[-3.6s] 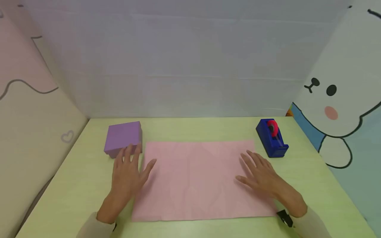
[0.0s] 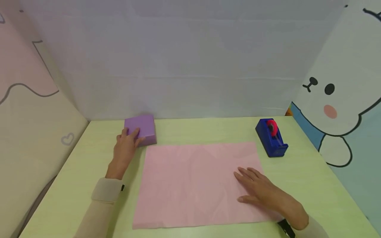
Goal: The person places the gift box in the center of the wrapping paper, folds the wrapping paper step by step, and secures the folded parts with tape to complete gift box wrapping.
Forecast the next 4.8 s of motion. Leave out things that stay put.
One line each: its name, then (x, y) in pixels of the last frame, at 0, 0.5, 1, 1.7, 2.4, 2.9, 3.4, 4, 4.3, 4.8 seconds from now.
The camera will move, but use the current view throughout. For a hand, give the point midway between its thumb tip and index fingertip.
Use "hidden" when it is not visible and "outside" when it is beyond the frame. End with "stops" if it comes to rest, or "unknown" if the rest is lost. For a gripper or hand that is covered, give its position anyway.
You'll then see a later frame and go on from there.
left hand: (139, 132) (144, 131) (136, 127) (129, 126) (134, 131) (133, 130) (133, 131) (134, 132) stops
right hand: (235, 186) (234, 183) (232, 164) (220, 151) (204, 140) (189, 135) (175, 132) (162, 132) (161, 130) (157, 128)

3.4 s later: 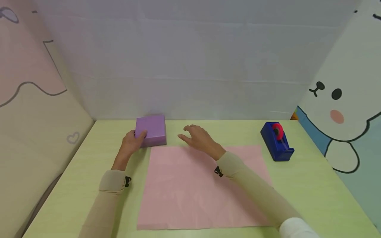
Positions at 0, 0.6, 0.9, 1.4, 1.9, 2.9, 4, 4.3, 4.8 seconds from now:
purple gift box: (151, 131) (152, 131) (151, 131) (153, 130) (154, 128) (166, 126) (186, 134) (192, 138) (201, 143)
left hand: (140, 131) (140, 133) (141, 134) (142, 133) (144, 130) (157, 128) (175, 135) (180, 138) (189, 145)
right hand: (181, 133) (168, 133) (166, 131) (162, 129) (165, 126) (176, 127) (196, 136) (202, 139) (211, 146)

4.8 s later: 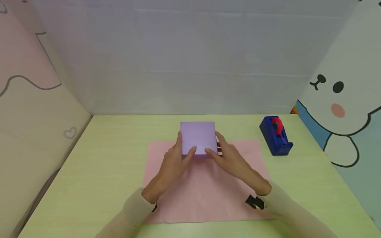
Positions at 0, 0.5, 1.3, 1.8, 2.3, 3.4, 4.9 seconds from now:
purple gift box: (199, 139) (206, 149) (211, 161) (212, 164) (211, 164) (208, 162) (208, 163)
left hand: (186, 140) (192, 150) (198, 161) (200, 163) (198, 163) (199, 164) (201, 167)
right hand: (209, 141) (216, 151) (221, 163) (221, 165) (220, 166) (219, 163) (217, 165)

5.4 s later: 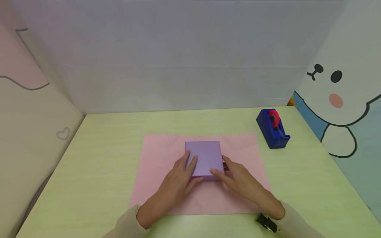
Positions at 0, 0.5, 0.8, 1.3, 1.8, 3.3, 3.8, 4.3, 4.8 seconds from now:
pink and blue wrapping paper: (202, 173) (202, 173) (202, 173) (202, 173) (202, 173) (202, 174) (201, 174) (196, 175) (192, 175)
right hand: (214, 162) (220, 160) (234, 159) (251, 164) (256, 162) (253, 158) (244, 156) (226, 156) (212, 158)

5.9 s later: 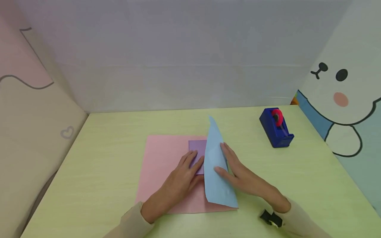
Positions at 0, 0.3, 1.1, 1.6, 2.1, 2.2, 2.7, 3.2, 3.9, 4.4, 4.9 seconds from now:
right hand: (219, 155) (218, 163) (215, 188) (216, 182) (215, 178) (215, 177) (215, 159) (215, 161) (214, 162) stops

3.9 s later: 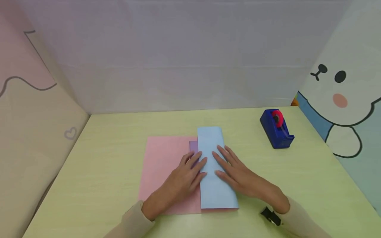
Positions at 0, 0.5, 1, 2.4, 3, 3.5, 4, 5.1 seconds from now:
left hand: (204, 167) (202, 164) (202, 165) (167, 161) (156, 162) (148, 169) (144, 171) (146, 166)

